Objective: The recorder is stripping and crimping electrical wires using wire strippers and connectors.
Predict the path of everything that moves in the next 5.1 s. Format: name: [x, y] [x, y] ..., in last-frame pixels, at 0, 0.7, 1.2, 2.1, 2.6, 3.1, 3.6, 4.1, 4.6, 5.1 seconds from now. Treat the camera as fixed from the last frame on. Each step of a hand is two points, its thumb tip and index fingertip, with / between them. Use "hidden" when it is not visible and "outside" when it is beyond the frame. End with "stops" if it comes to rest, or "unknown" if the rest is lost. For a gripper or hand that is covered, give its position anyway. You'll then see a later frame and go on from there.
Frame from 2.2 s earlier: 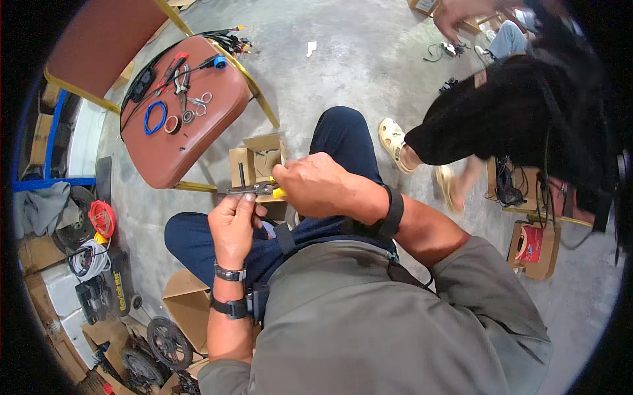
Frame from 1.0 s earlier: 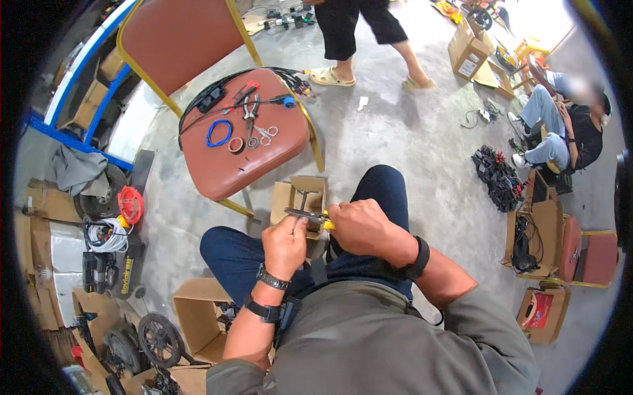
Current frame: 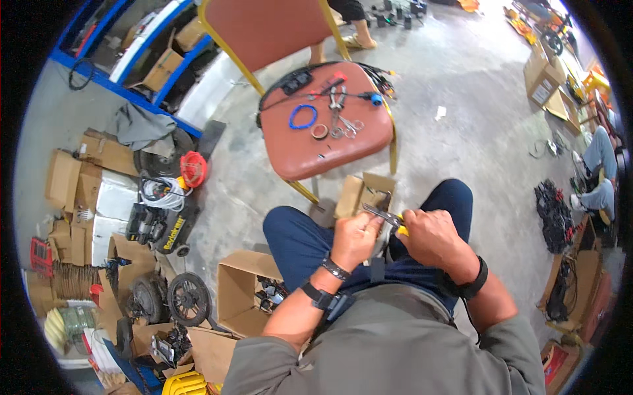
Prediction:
yellow-handled wire strippers: [396, 221] [393, 225] [395, 221] [389, 231] [392, 222] [396, 223] [402, 235] [386, 237] [397, 242] [399, 247]
short black cable with connector: [380, 211] [381, 220] [383, 219] [377, 217] [377, 210] [381, 213] [390, 225] [370, 223] [384, 231] [386, 237]
left hand: [377, 219]/[377, 223] [379, 227]/[385, 235] [378, 219]/[377, 222] [376, 231]/[380, 238] [376, 223]/[368, 231] [381, 224]/[374, 229] [387, 238]/[392, 245] [369, 231]/[368, 236] [381, 244]/[387, 250] [384, 250]/[388, 254]
right hand: [405, 233]/[412, 226] [401, 230]/[397, 221] [400, 232]/[413, 229] [394, 239]/[396, 229] [398, 238]/[407, 234] [399, 237]/[406, 233] [411, 240]/[403, 221] [399, 249]/[402, 237] [410, 249]/[409, 237] [414, 254]/[411, 242]

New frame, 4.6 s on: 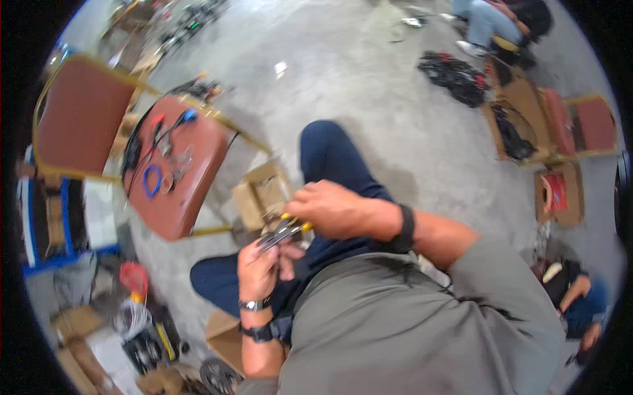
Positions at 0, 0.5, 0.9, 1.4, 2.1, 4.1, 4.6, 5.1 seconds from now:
yellow-handled wire strippers: [292, 226] [294, 231] [290, 230] [290, 242] [284, 244] [306, 233] [319, 223] [327, 229]
short black cable with connector: [268, 229] [272, 235] [268, 228] [269, 250] [259, 241] [288, 215] [301, 212] [310, 219]
left hand: [272, 244]/[287, 241] [277, 248]/[287, 247] [276, 241]/[277, 242] [274, 262]/[283, 255] [265, 250]/[271, 252] [287, 227]/[291, 233] [302, 223]/[309, 231] [312, 233]/[317, 238]
right hand: [310, 222]/[298, 213] [314, 226]/[300, 218] [314, 228]/[310, 221] [303, 230]/[294, 225] [304, 241]/[300, 231] [320, 246]/[325, 231] [335, 229]/[333, 216] [337, 239]/[334, 223]

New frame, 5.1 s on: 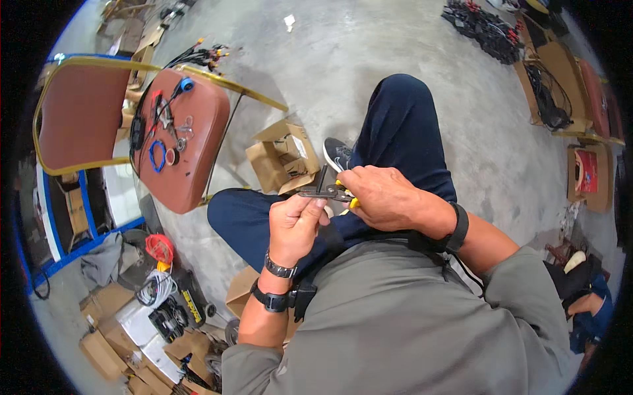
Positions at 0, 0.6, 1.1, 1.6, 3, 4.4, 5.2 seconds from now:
short black cable with connector: [320, 183] [312, 193] [307, 183] [312, 191] [310, 187] [311, 197] [309, 179]
left hand: [322, 199]/[329, 204] [312, 212]/[328, 211] [313, 200]/[315, 202] [312, 207]/[323, 206] [309, 194]/[325, 197] [318, 211]/[326, 214] [315, 194]/[313, 192]
right hand: [352, 205]/[349, 186] [351, 189]/[341, 179] [348, 196]/[347, 183] [353, 193]/[344, 181] [343, 206]/[346, 194] [354, 187]/[341, 179] [356, 186]/[351, 174]

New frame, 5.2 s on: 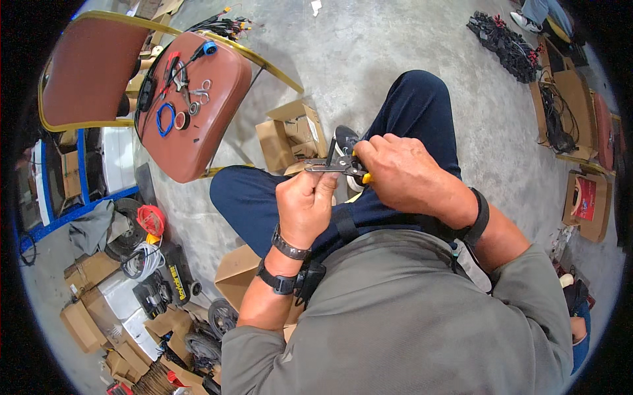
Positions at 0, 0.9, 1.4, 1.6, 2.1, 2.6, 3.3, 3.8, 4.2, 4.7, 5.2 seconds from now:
yellow-handled wire strippers: [353, 168] [359, 175] [359, 170] [363, 168] [288, 227] [281, 232] [307, 233] [302, 229] [303, 204] [304, 205] [309, 205]
short black cable with connector: [329, 157] [341, 155] [345, 153] [336, 161] [245, 204] [232, 223] [259, 222] [252, 219] [207, 199] stops
left hand: [335, 173]/[331, 171] [339, 170]/[328, 176] [339, 171]/[332, 171] [334, 169]/[333, 164] [239, 177]/[229, 178] [218, 210]/[211, 205] [226, 206]/[225, 204] [213, 198]/[215, 198] [217, 197]/[219, 197] [220, 196]/[219, 202] [222, 196]/[220, 202]
right hand: [375, 171]/[373, 159] [355, 197]/[358, 170] [346, 183]/[341, 165] [350, 185]/[334, 152] [307, 252]/[253, 240] [288, 236]/[270, 241] [310, 250]/[305, 241] [304, 248]/[299, 235] [286, 250]/[281, 239] [287, 258]/[283, 246] [291, 260]/[288, 247]

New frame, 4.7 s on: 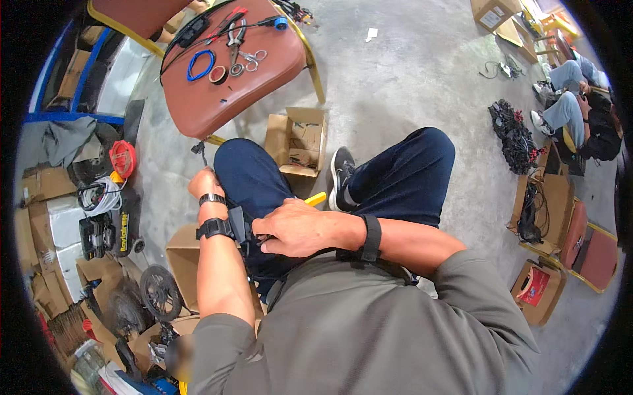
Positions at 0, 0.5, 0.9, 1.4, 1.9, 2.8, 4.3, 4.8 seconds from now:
yellow-handled wire strippers: [302, 206] [308, 208] [310, 207] [319, 208] [324, 208] [302, 245] [315, 230] [321, 205]
short black cable with connector: [205, 163] [206, 163] [207, 163] [204, 164] [202, 163] [203, 162] [265, 208] [233, 190]
left hand: [209, 165]/[206, 171] [212, 166]/[208, 171] [212, 166]/[206, 171] [210, 164]/[207, 171] [208, 161]/[208, 165] [212, 161]/[212, 165] [207, 160]/[208, 165] [290, 202]/[288, 188]
right hand: [268, 250]/[266, 237] [272, 253]/[272, 240] [275, 256]/[276, 241] [286, 255]/[279, 239] [297, 252]/[289, 242] [304, 260]/[288, 243] [314, 242]/[297, 227] [319, 217]/[300, 186]

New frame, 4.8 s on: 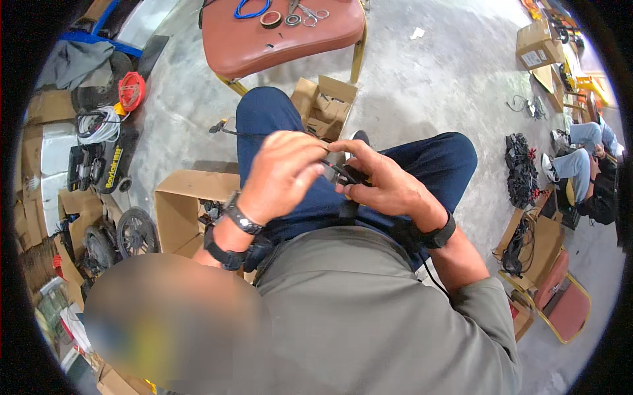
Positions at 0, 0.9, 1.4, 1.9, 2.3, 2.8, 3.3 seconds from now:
short black cable with connector: [259, 136] [324, 151] [324, 151] [329, 148] [328, 153] [328, 152] [320, 152]
right hand: [344, 187]/[332, 151] [345, 196]/[346, 150] [351, 193]/[344, 159] [351, 189]/[350, 149] [355, 188]/[354, 142] [354, 189]/[354, 144] [352, 192]/[352, 147]

